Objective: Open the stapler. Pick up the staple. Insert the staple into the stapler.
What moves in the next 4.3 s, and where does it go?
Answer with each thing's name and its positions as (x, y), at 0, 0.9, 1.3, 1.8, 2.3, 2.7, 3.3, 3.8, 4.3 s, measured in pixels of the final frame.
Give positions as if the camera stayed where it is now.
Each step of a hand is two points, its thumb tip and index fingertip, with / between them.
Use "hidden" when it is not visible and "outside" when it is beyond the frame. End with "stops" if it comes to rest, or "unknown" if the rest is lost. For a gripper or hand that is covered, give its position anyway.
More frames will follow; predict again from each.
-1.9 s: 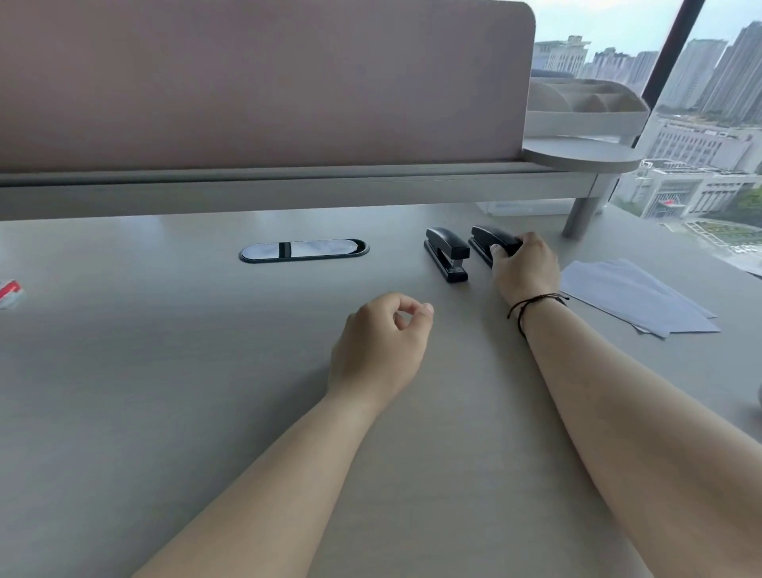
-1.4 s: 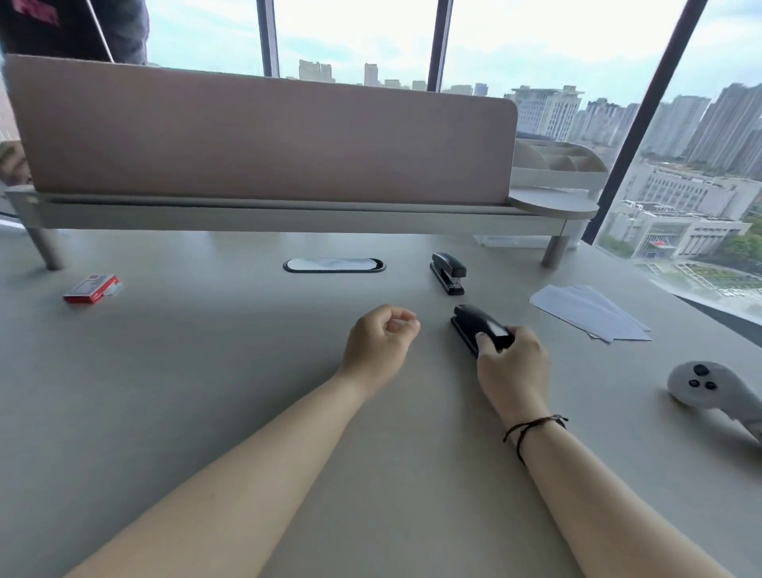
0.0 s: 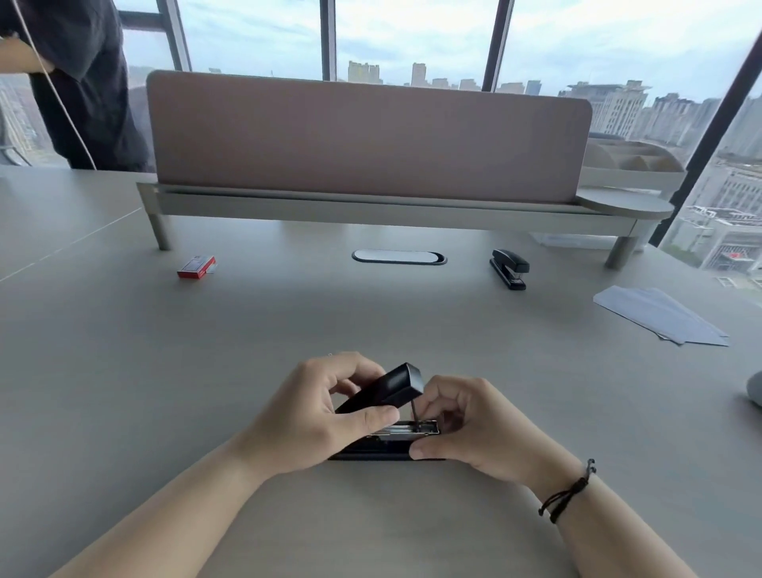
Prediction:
black stapler: (383, 420) (346, 434) (342, 435) (371, 444) stops
silver strip of staples: (213, 269) (213, 269) (213, 269) (213, 269) (213, 269) (211, 267) (279, 295) (396, 344) (386, 389)
left hand: (393, 411)/(393, 391) (263, 456)/(265, 431) (270, 449)/(285, 412) (213, 322)/(220, 335) (191, 305)/(199, 318) (193, 305)/(200, 320) (224, 319)/(224, 325) (395, 363)/(383, 343) (384, 399)/(388, 395)
right hand: (409, 453)/(416, 421) (411, 455)/(417, 427) (404, 448)/(405, 408) (267, 329)/(275, 321) (214, 286)/(231, 271) (198, 271)/(212, 269) (270, 302)/(270, 307) (410, 339)/(383, 353) (394, 386)/(392, 367)

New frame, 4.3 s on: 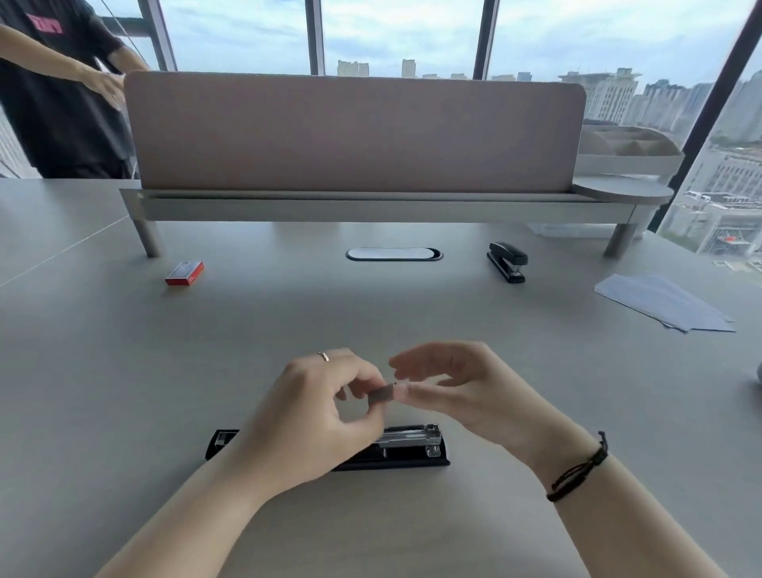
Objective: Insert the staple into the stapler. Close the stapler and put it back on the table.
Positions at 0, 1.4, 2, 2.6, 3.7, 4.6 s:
black stapler: (375, 450) (375, 450) (381, 450) (379, 447) (352, 429) (389, 425)
silver strip of staples: (382, 393) (392, 430) (392, 433) hidden hidden hidden
left hand: (380, 404)/(385, 400) (382, 434)/(393, 427) (387, 441)/(378, 444) (395, 453)/(418, 431) (289, 422)/(306, 373) (395, 444)/(396, 406)
right hand: (390, 390)/(388, 370) (397, 444)/(398, 430) (408, 455)/(403, 433) (406, 464)/(410, 439) (399, 461)/(411, 440) (402, 453)/(394, 417)

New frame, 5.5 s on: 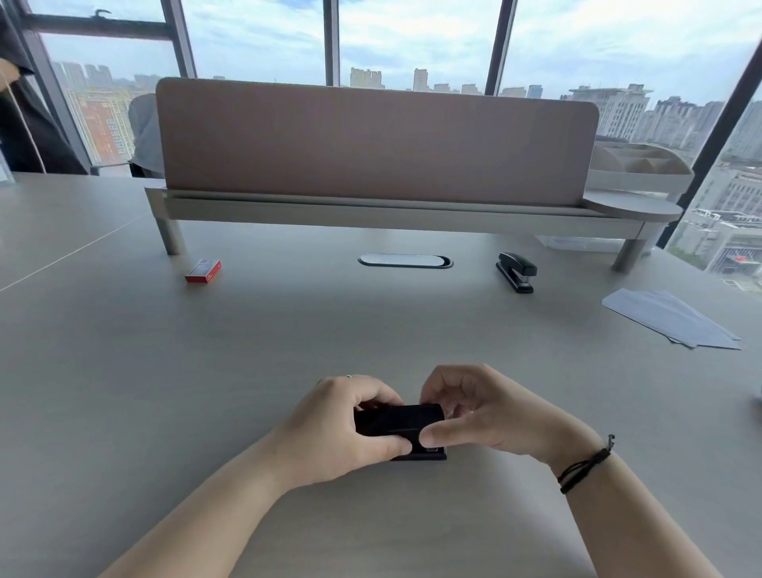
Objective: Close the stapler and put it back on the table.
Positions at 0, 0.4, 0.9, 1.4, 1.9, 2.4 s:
black stapler: (398, 428) (388, 433) (392, 420) (457, 358) (497, 289) (506, 270)
left hand: (407, 445)/(406, 413) (375, 435)/(376, 374) (375, 408)/(373, 396) (462, 359)/(471, 353) (500, 287)/(500, 297) (509, 267)/(507, 279)
right hand: (421, 440)/(424, 417) (419, 475)/(410, 433) (405, 435)/(397, 397) (470, 359)/(460, 357) (510, 288)/(500, 303) (520, 275)/(516, 284)

